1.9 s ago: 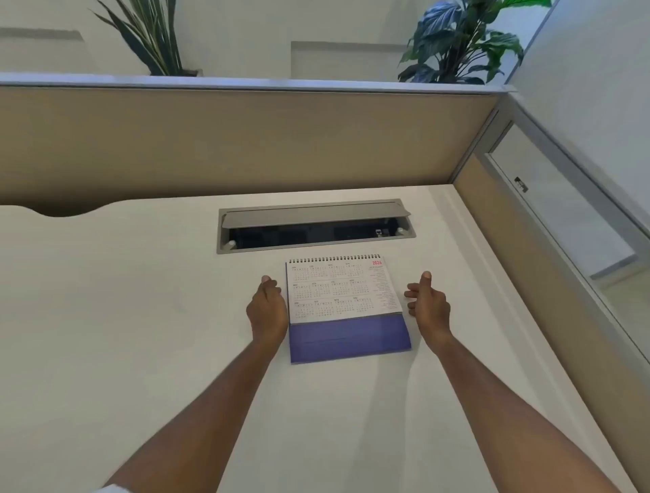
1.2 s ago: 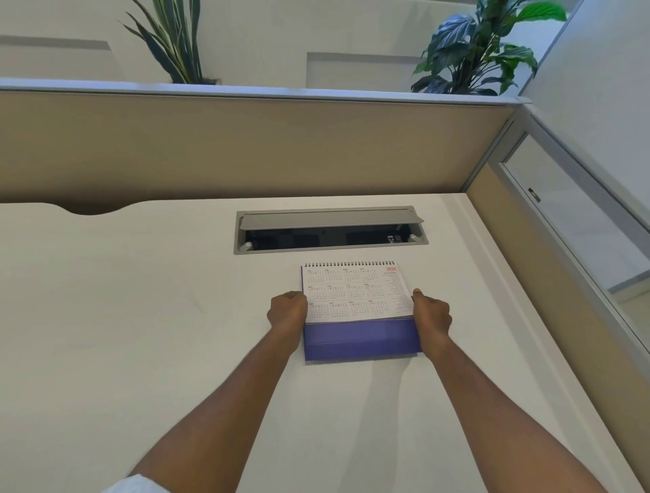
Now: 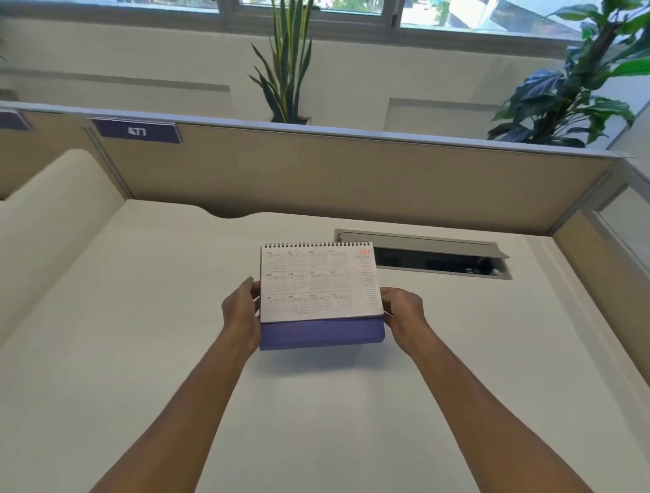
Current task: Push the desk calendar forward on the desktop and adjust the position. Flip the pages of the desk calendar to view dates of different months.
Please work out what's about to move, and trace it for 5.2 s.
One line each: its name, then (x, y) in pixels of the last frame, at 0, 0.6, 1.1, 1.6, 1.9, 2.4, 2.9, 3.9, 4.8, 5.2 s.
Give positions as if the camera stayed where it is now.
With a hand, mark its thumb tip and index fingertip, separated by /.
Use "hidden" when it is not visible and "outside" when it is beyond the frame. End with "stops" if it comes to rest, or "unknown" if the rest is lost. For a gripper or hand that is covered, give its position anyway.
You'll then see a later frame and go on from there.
spiral-bound desk calendar with blue base: (320, 295) (263, 293) (260, 304) (263, 306) (258, 309) (255, 303) (257, 306) (272, 306) stops
left hand: (250, 281)/(259, 288) (198, 301)/(207, 297) (199, 308)/(216, 308) (200, 307)/(224, 317) (166, 287)/(189, 285) (203, 267)/(212, 269) (206, 274)/(210, 275) (214, 332)/(217, 325) (212, 325)/(215, 318) (190, 338)/(195, 336)
right hand: (379, 302)/(369, 295) (320, 300)/(318, 292) (315, 310)/(310, 301) (313, 324)/(308, 306) (320, 274)/(311, 271) (299, 254)/(290, 259) (301, 259)/(292, 263) (314, 315)/(312, 310) (314, 312)/(308, 307) (323, 314)/(319, 310)

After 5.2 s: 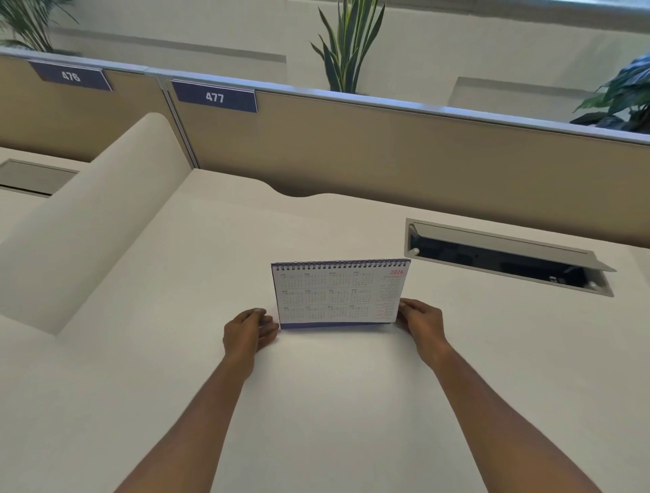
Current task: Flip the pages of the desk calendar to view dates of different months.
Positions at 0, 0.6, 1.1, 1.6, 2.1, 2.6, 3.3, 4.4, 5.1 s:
left hand: (261, 318)/(266, 317) (278, 327)/(277, 321) (289, 331)/(281, 330) (285, 341)/(280, 334) (275, 325)/(281, 318) (276, 300)/(270, 275) (277, 258)/(277, 259) (275, 255)/(286, 269) (265, 251)/(280, 269)
right hand: (399, 311)/(394, 306) (397, 323)/(398, 314) (392, 332)/(399, 327) (404, 334)/(407, 329) (420, 326)/(413, 325) (416, 296)/(413, 282) (403, 249)/(403, 244) (408, 254)/(395, 264) (414, 255)/(397, 269)

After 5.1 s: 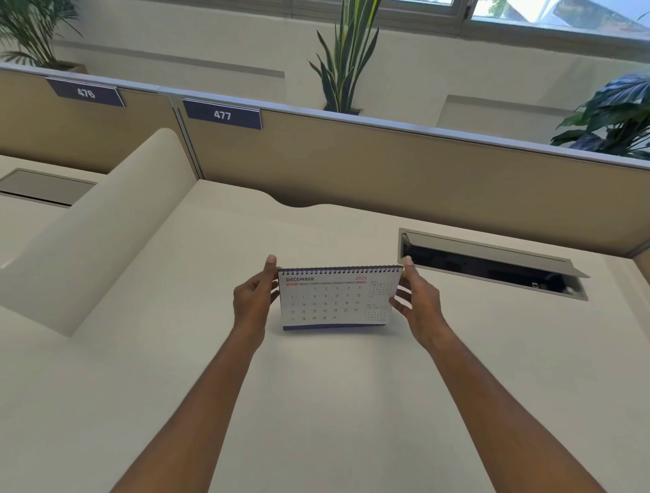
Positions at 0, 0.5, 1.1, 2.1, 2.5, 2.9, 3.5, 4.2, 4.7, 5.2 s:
spiral-bound desk calendar with blue base: (337, 298) (339, 298) (339, 299) (339, 306) (342, 307) (340, 310) (340, 311) (344, 310) (346, 309) (337, 302)
left hand: (272, 258)/(285, 274) (262, 332)/(269, 325) (286, 330)/(283, 326) (285, 340)/(281, 340) (294, 342)/(282, 340) (287, 340)/(288, 336) (287, 337)/(281, 332) (274, 330)/(276, 316) (282, 316)/(275, 294) (285, 273)/(280, 267)
right hand: (406, 262)/(391, 274) (395, 316)/(392, 313) (389, 325)/(391, 322) (399, 333)/(400, 327) (396, 331)/(401, 327) (403, 333)/(403, 328) (402, 331)/(406, 328) (410, 320)/(407, 306) (407, 303)/(400, 290) (402, 273)/(401, 268)

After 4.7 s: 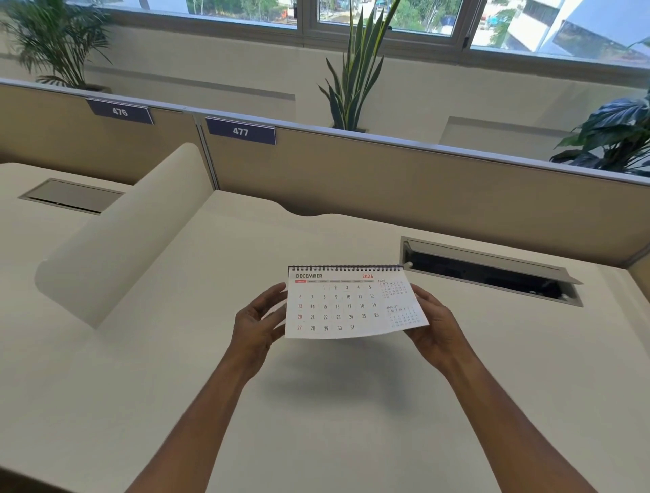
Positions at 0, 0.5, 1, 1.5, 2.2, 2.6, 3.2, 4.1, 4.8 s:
spiral-bound desk calendar with blue base: (350, 302) (342, 295) (342, 289) (342, 290) stops
left hand: (292, 305)/(287, 287) (295, 267)/(291, 262) (292, 262)/(292, 260) (291, 259)/(294, 266) (290, 259)/(295, 270) (289, 259)/(294, 271) (277, 281)/(284, 289) (292, 317)/(290, 309) (296, 315)/(292, 312)
right hand: (406, 296)/(400, 286) (401, 269)/(400, 264) (399, 258)/(398, 255) (399, 260)/(393, 262) (402, 261)/(396, 263) (402, 261)/(394, 267) (408, 280)/(399, 285) (390, 314)/(391, 311) (389, 315)/(392, 313)

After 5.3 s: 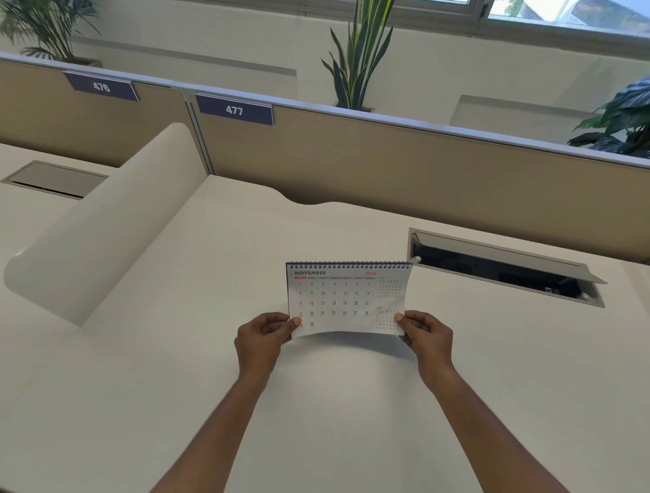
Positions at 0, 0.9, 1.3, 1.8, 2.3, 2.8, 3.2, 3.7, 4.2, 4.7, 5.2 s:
left hand: (297, 321)/(286, 321) (297, 323)/(290, 326) (293, 325)/(287, 322) (293, 327)/(287, 320) (284, 317)/(285, 314) (282, 309)/(277, 296) (285, 302)/(286, 292) (292, 277)/(289, 265) (288, 262)/(286, 257) (287, 258)/(288, 258) (286, 256)/(287, 262)
right hand: (397, 317)/(403, 316) (403, 322)/(406, 318) (404, 318)/(409, 314) (415, 319)/(411, 313) (416, 317)/(412, 311) (424, 306)/(421, 298) (427, 297)/(423, 285) (416, 285)/(416, 271) (411, 260)/(412, 259) (412, 259)/(410, 255) (411, 261)/(407, 262)

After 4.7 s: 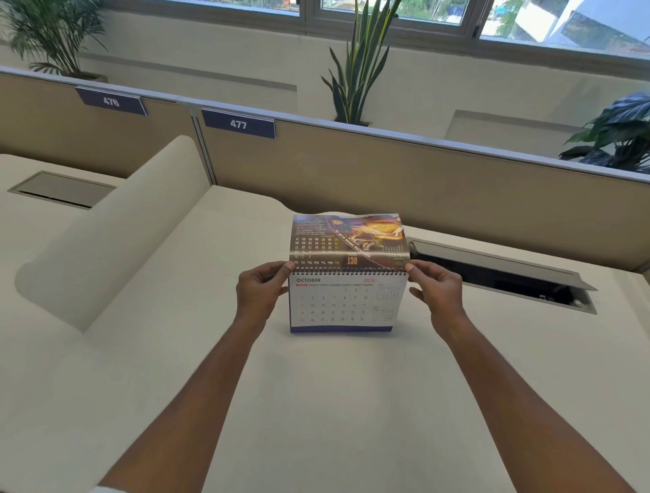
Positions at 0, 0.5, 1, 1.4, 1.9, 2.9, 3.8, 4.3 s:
left hand: (289, 265)/(290, 265) (288, 263)/(289, 269) (290, 264)/(294, 273) (289, 261)/(293, 275) (280, 300)/(283, 302) (302, 324)/(291, 326) (301, 327)/(293, 330) (301, 331)/(293, 328)
right hand: (408, 266)/(407, 262) (408, 268)/(404, 268) (409, 265)/(401, 270) (410, 265)/(401, 274) (412, 293)/(408, 296) (395, 320)/(400, 320) (398, 323)/(400, 320) (400, 323)/(403, 320)

